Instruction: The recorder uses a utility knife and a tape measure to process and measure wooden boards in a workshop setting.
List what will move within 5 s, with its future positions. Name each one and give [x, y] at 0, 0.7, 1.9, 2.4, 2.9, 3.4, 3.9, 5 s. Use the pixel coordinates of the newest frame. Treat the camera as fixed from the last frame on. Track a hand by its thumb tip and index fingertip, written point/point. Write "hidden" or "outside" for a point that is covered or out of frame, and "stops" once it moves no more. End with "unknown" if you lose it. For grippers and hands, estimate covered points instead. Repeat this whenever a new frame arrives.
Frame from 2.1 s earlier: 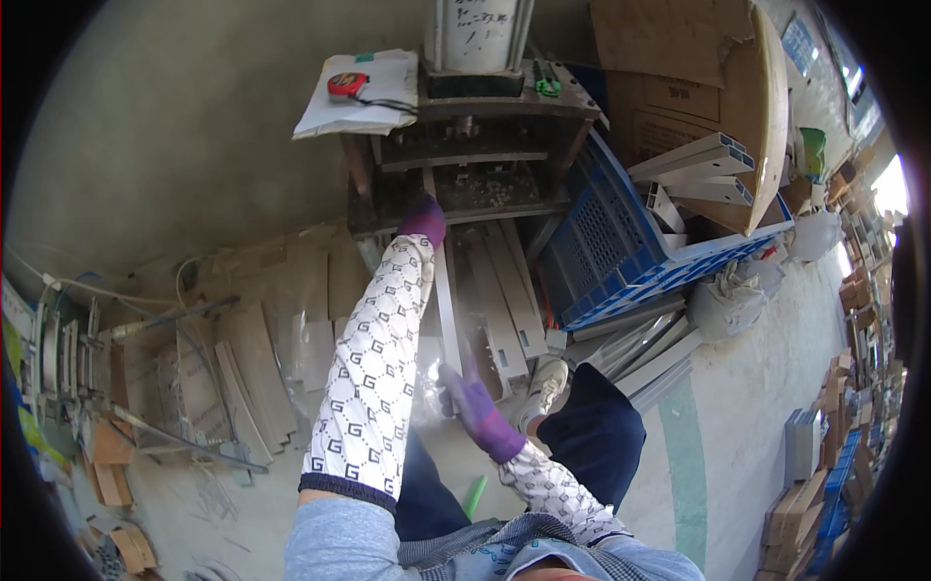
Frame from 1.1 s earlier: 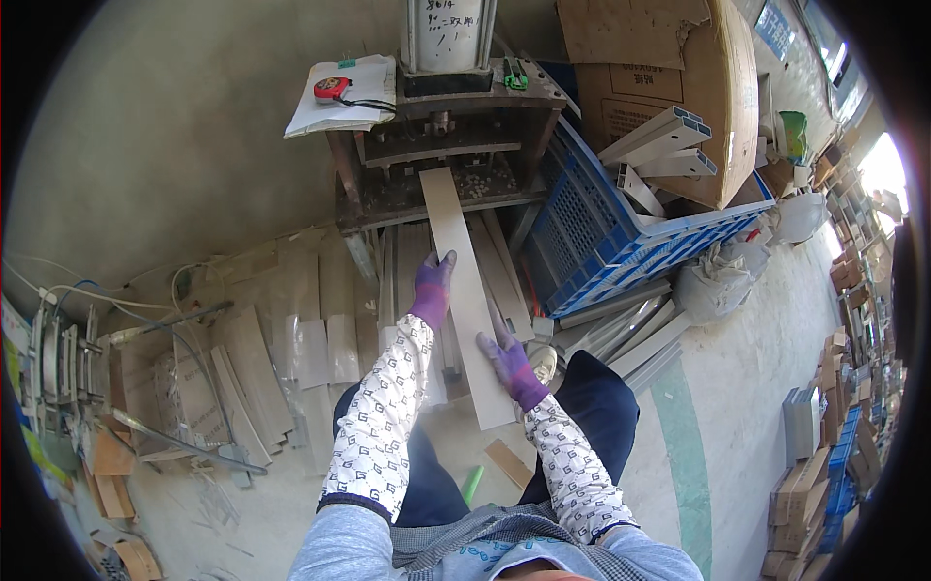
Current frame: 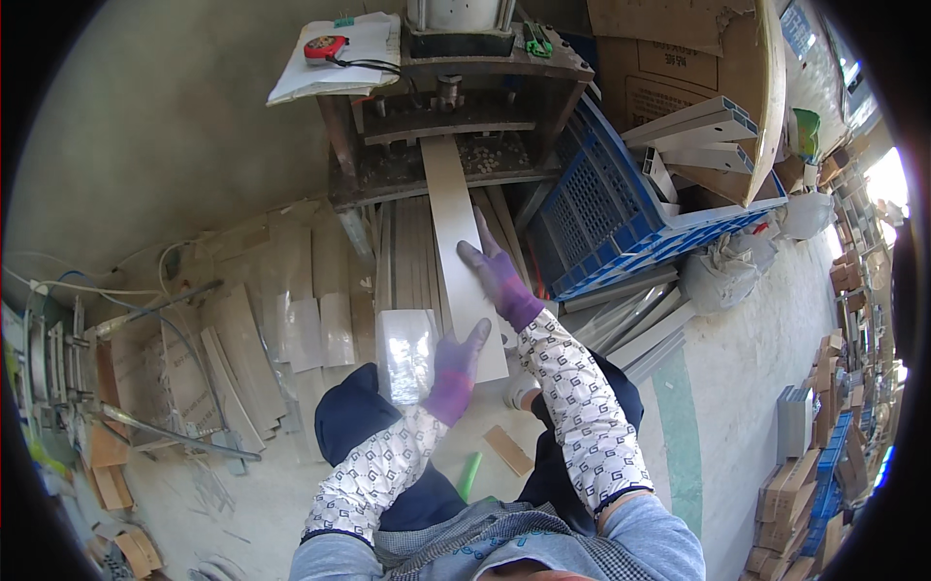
flat aluminium profile: [460, 254] [461, 262] [483, 383] [455, 310] [431, 287] [418, 252] [427, 264] [482, 291]
left hand: [477, 322]/[468, 322] [411, 286]/[422, 289] [502, 311]/[462, 276] [458, 250]/[459, 254] [433, 222]/[438, 223] [429, 226]/[433, 240] [420, 181]/[418, 206] [468, 260]/[445, 257]
right hand: [460, 249]/[478, 212] [462, 270]/[484, 227] [567, 422]/[524, 370] [480, 415]/[483, 370] [458, 376]/[454, 349] [442, 322]/[441, 302] [442, 339]/[441, 310] [480, 428]/[502, 386]

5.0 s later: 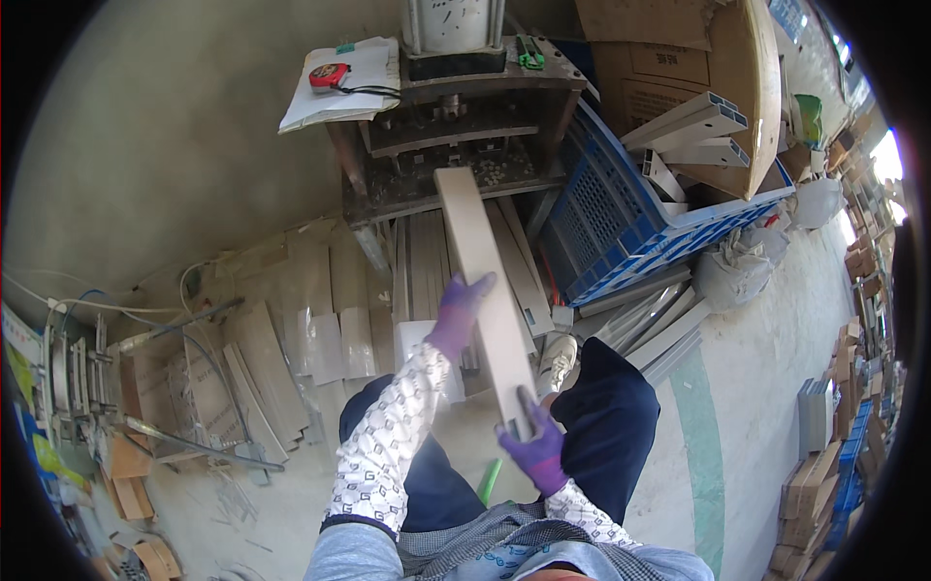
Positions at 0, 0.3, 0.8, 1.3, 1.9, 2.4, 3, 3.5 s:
flat aluminium profile: [489, 298] [491, 271] [490, 272] [480, 243] [492, 238] [498, 242] [497, 305] [497, 274]
left hand: [478, 270]/[457, 268] [502, 263]/[486, 264] [495, 253]/[485, 260] [477, 199]/[470, 216] [486, 197]/[477, 216] [459, 254]/[451, 256] [423, 254]/[417, 251] [436, 251]/[425, 248]
right hand: [495, 431]/[515, 390] [511, 389]/[529, 352] [508, 390]/[530, 349] [496, 336]/[521, 297] [502, 335]/[529, 295] [500, 326]/[515, 272] [506, 375]/[520, 343] [469, 358]/[468, 339]

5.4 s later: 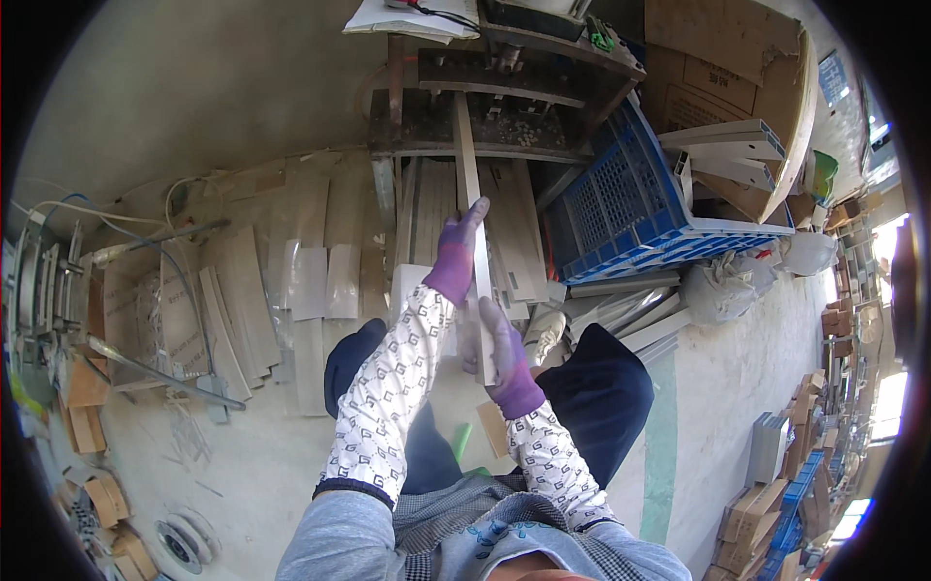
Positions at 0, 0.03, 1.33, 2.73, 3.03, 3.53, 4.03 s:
flat aluminium profile: [476, 232] [484, 230] [464, 219] [497, 220] [508, 209] [511, 212] [518, 273]
left hand: [482, 201]/[475, 213] [485, 200]/[480, 215] [461, 136]/[457, 125] [484, 218]/[465, 226] [516, 280]/[497, 291] [510, 274]/[502, 283] [484, 253]/[466, 210]
right hand: [484, 302]/[472, 315] [487, 296]/[475, 307] [473, 309]/[492, 270] [500, 235]/[517, 206] [502, 199]/[517, 176] [505, 202]/[521, 180] [522, 337]/[512, 314]

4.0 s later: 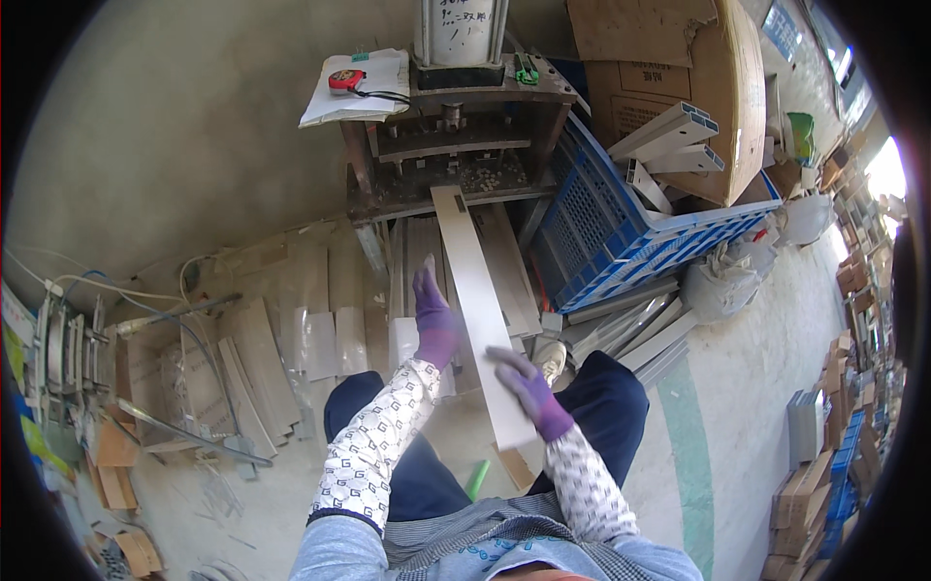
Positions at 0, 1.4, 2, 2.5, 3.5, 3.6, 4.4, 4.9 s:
flat aluminium profile: [479, 309] [441, 258] [438, 265] [451, 266] [493, 267] [491, 267] [490, 235] [483, 247]
left hand: [461, 297]/[435, 261] [452, 245]/[456, 249] [443, 214]/[442, 225] [431, 190]/[428, 195] [499, 266]/[495, 272] [499, 265]/[494, 272] [489, 211]/[475, 224] [464, 223]/[467, 240]
right hand: [501, 367]/[492, 348] [465, 333]/[455, 330] [459, 332]/[461, 308] [453, 331]/[461, 309] [500, 381]/[525, 346] [500, 381]/[524, 345] [493, 325]/[523, 287] [485, 329]/[513, 278]

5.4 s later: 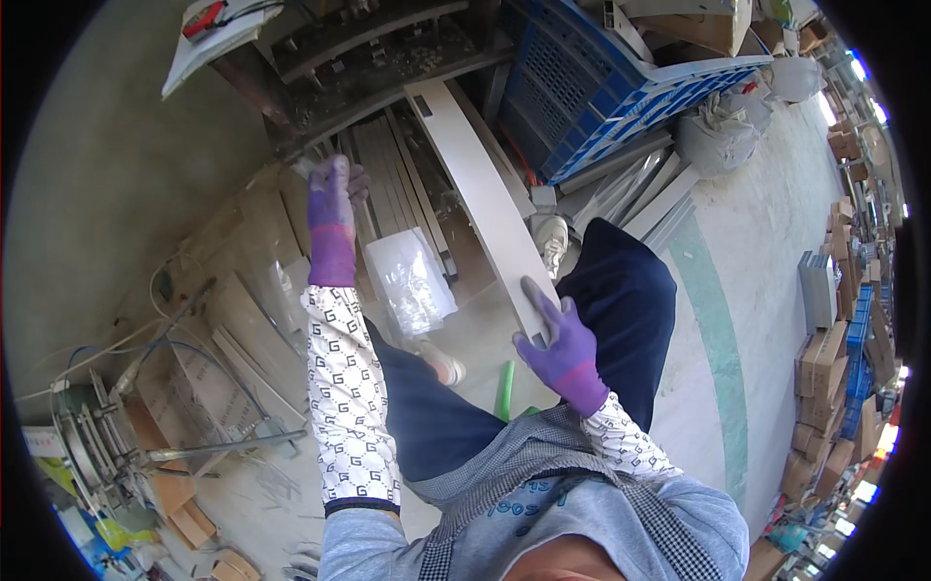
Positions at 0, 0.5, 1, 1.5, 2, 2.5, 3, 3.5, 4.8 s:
flat aluminium profile: [487, 203] [462, 170] [462, 170] [462, 170] hidden hidden hidden hidden hidden
flat aluminium profile: [419, 186] [418, 188] [424, 188] [475, 282] [437, 236] [395, 190] [384, 202] [377, 179] [396, 195]
left hand: [337, 158]/[341, 161] [343, 158]/[343, 159] [374, 148]/[367, 148] [421, 200]/[386, 204] [439, 195]/[444, 202] [429, 157]/[405, 167] [394, 161]/[399, 169] [379, 136]/[396, 150] [368, 123]/[374, 147]
right hand: [521, 340]/[530, 279] [436, 245]/[442, 234] [450, 266]/[450, 235] [560, 365]/[536, 360] [524, 306]/[502, 287] [484, 288]/[476, 260] [446, 273]/[437, 279] [417, 224]/[414, 238] [441, 315]/[448, 283]

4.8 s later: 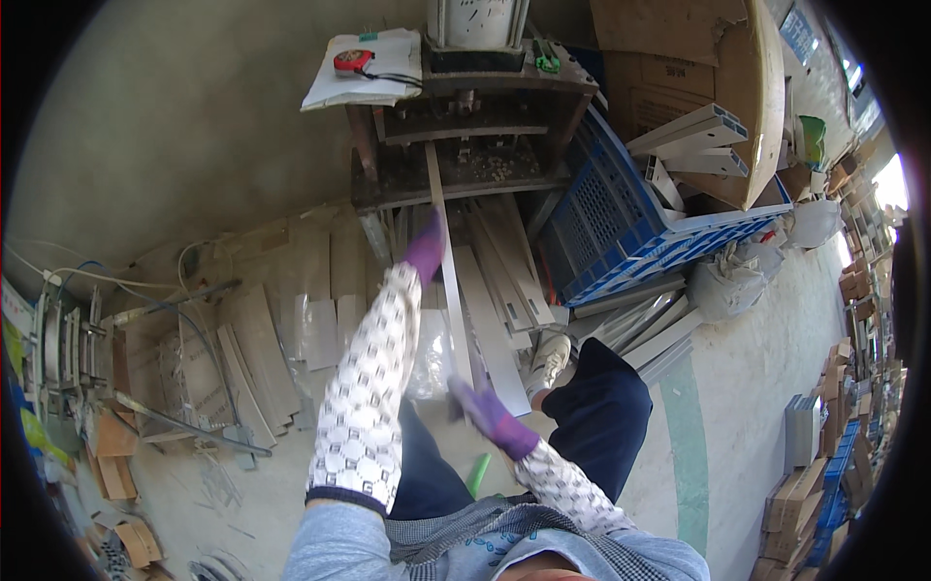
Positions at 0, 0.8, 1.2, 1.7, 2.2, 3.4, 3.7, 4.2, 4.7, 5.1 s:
flat aluminium profile: [448, 276] [479, 279] [478, 260] [474, 251] [467, 255] [470, 278] [471, 277] [447, 255] [444, 260] [446, 264]
left hand: [438, 206]/[431, 227] [473, 238]/[472, 236] [490, 296]/[466, 295] [505, 347]/[502, 342] [469, 340]/[463, 336] [467, 219]/[459, 228] [471, 223]/[466, 229] [448, 243]/[452, 253] [432, 183]/[428, 191] [433, 182]/[432, 176]
right hand: [450, 387]/[461, 364] [495, 340]/[511, 309] [492, 301]/[508, 267] [472, 231]/[487, 205] [468, 250]/[485, 228] [501, 380]/[496, 352] [499, 363]/[487, 372] [464, 313]/[448, 327] [451, 349]/[454, 314] [459, 333]/[459, 314]

